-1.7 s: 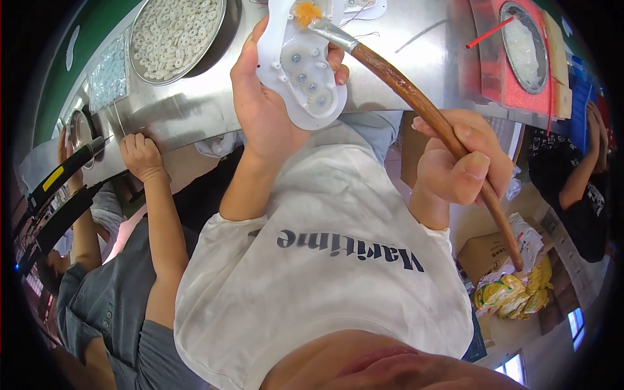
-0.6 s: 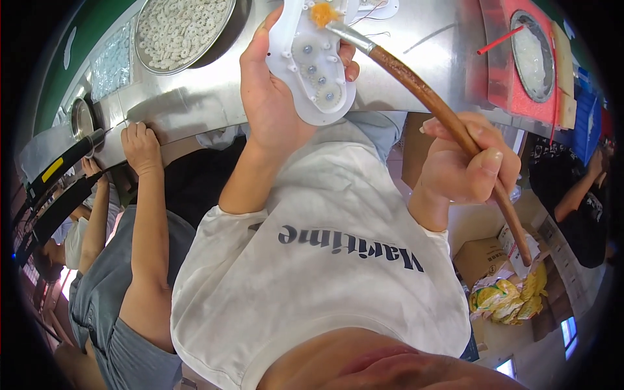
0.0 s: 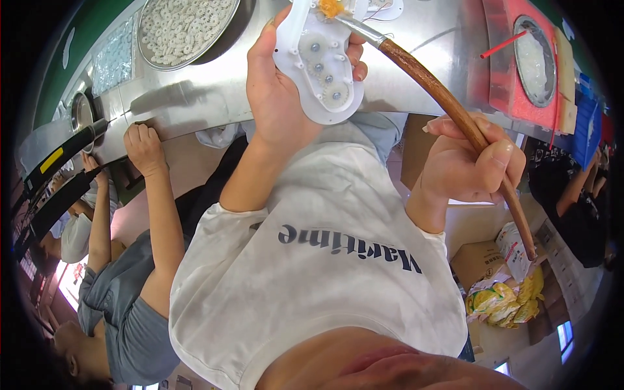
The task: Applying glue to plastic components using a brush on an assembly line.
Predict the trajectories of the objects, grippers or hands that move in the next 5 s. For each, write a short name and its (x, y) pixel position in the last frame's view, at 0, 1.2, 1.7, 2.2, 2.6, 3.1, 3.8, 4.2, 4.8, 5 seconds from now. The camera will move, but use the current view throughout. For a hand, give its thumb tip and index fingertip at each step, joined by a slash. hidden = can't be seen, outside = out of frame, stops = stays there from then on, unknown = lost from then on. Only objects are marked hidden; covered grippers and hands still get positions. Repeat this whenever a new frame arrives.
wooden-handled brush: (449, 103) (427, 130) (446, 107) (446, 109) (447, 116) (431, 104) (450, 116) (447, 95) (449, 124) (457, 125)
white plastic gear housing: (317, 49) (306, 44) (290, 38) (278, 42) (270, 41) (279, 42) (289, 39) (307, 48) (298, 41) (295, 37)
left hand: (270, 24)/(341, 6) (259, 17)/outside (241, 15)/outside (219, 35)/outside (206, 41)/outside (225, 25)/outside (240, 18)/outside (267, 9)/outside (242, 20)/outside (246, 13)/outside
right hand: (506, 150)/(484, 123) (480, 177)/(469, 140) (500, 117)/(475, 114) (498, 116)/(472, 120) (500, 120)/(473, 126) (496, 110)/(466, 111) (504, 132)/(484, 117) (503, 125)/(480, 106) (505, 145)/(477, 125) (503, 130)/(475, 121)

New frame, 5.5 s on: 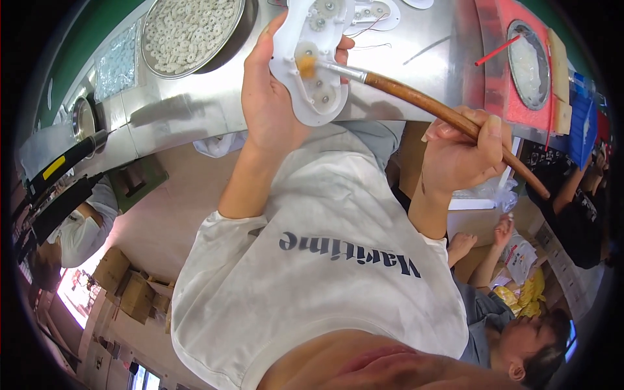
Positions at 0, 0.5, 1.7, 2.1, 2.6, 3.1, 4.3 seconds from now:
wooden-handled brush: (439, 109) (468, 92) (543, 145) (552, 149) (551, 134) (551, 134) (560, 134)
white plastic gear housing: (310, 53) (321, 61) hidden hidden hidden hidden hidden
white plastic gear housing: hidden hidden outside outside outside (387, 59) (393, 45)
left hand: (258, 37)/(317, 12) (266, 51)/(313, 19) unknown
right hand: (497, 125)/(468, 115) (520, 128)/(486, 112) (559, 200)/(554, 175) (561, 181)/(556, 158) (557, 139)/(553, 132) (562, 143)/(553, 135) (573, 176)/(567, 162)

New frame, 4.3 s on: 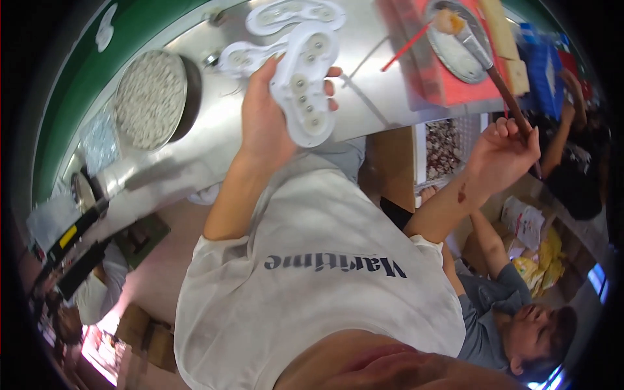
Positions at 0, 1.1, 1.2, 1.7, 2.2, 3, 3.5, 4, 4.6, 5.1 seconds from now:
wooden-handled brush: (507, 97) (330, 164) (336, 162) (343, 142) (346, 153) (359, 146) (363, 124) (341, 174) (371, 155) (368, 140)
white plastic gear housing: (305, 84) (223, 121) (232, 112) (243, 114) (213, 121) (226, 115) (229, 110) (230, 109) (241, 107) (239, 110)
left hand: (273, 61)/(320, 50) (185, 100)/(232, 63) (195, 91)/(241, 58) (201, 97)/(248, 65) (172, 103)/(223, 66) (183, 98)/(220, 62) (189, 93)/(238, 58) (193, 91)/(238, 58) (210, 85)/(261, 59) (206, 85)/(257, 57)
right hand: (535, 134)/(523, 123) (384, 209)/(369, 162) (392, 202)/(375, 157) (401, 189)/(385, 148) (405, 179)/(382, 149) (406, 147)/(390, 137) (417, 112)/(389, 118) (393, 224)/(379, 178) (425, 166)/(398, 147) (424, 143)/(395, 133)

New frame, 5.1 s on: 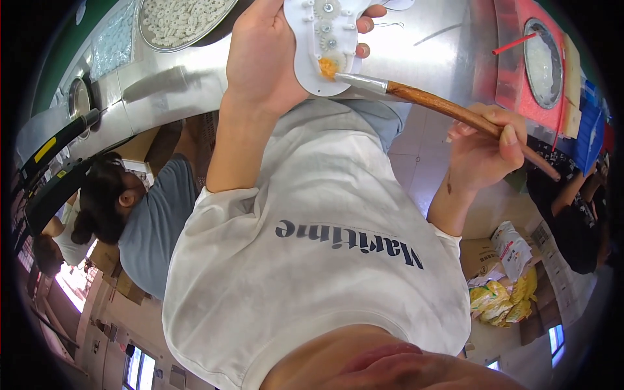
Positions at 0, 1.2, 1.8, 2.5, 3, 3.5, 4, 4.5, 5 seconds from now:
wooden-handled brush: (455, 111) (449, 129) (477, 111) (469, 122) (458, 129) (477, 122) (458, 128) (449, 129) (444, 142)
white plastic gear housing: (325, 14) (324, 21) (365, 44) (362, 41) (359, 36) (358, 36) (347, 34) stops
left hand: outside outside (312, 11)/(377, 7) (314, 8)/(372, 1) (310, 9)/outside (300, 10)/outside (291, 8)/outside (288, 9)/outside (294, 8)/outside
right hand: (512, 141)/(487, 117) (508, 162)/(486, 137) (516, 159)/(504, 129) (482, 176)/(493, 146) (471, 196)/(481, 152) (507, 173)/(504, 141) (494, 175)/(492, 142) (486, 180)/(486, 147) (471, 198)/(476, 151)

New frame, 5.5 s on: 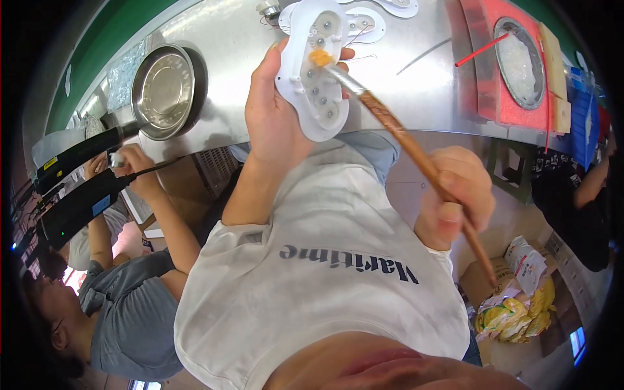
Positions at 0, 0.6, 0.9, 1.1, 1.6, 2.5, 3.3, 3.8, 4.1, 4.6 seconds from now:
wooden-handled brush: (416, 154) (472, 123) (489, 125) (506, 132) (547, 181) (545, 138) (558, 148) (475, 118) (457, 127) (431, 136)
white plastic gear housing: (314, 70) (273, 24) outside outside outside stops
white plastic gear housing: hidden hidden hidden hidden outside (416, 63) (422, 95) (359, 74) (338, 77) (327, 78)
left hand: (272, 52)/(325, 34) (237, 14)/outside outside outside outside (335, 26)/(392, 36) (374, 55)/(425, 65) (326, 47)/(380, 45) (308, 52)/(357, 36) (306, 39)/(346, 12)
right hand: (453, 225)/(456, 176) (518, 189)/(506, 157) (526, 177)/(513, 152) (535, 190)/(526, 166) (557, 217)/(556, 199) (560, 147)/(549, 138) (567, 169)/(560, 158) (520, 166)/(503, 140) (494, 183)/(491, 150) (458, 201)/(464, 160)

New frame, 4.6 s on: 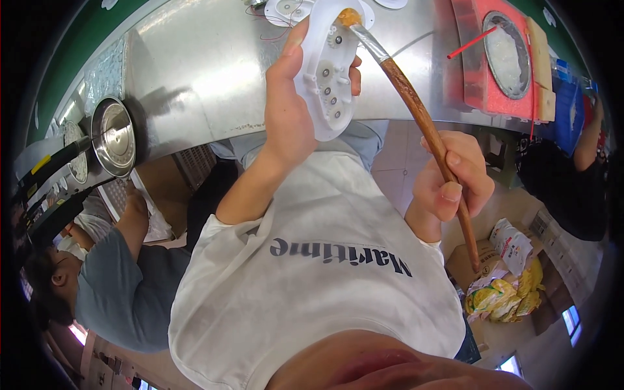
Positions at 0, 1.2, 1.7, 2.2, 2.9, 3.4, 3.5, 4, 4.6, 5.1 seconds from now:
wooden-handled brush: (427, 127) (413, 155) (418, 133) (412, 147) (407, 155) (424, 125) (428, 124) (439, 125) (426, 113) (428, 118)
white plastic gear housing: (327, 68) (316, 66) (321, 65) (310, 56) (297, 47) (298, 50) (303, 53) (308, 64) (305, 65) (316, 60)
left hand: (300, 28)/(340, 1) (280, 17)/(345, 15) (284, 18)/(342, 15) (279, 13)/(348, 13) outside (270, 5)/(340, 1) (273, 7)/(343, 3) (273, 5)/outside (280, 9)/(356, 7) (283, 17)/(356, 12)
right hand: (456, 190)/(460, 150) (456, 207)/(450, 169) (466, 192)/(459, 153) (464, 208)/(450, 163) (455, 203)/(445, 165) (487, 147)/(462, 126) (492, 151)/(467, 128) (493, 138)/(471, 122) (489, 133)/(470, 113) (486, 134)/(463, 118)

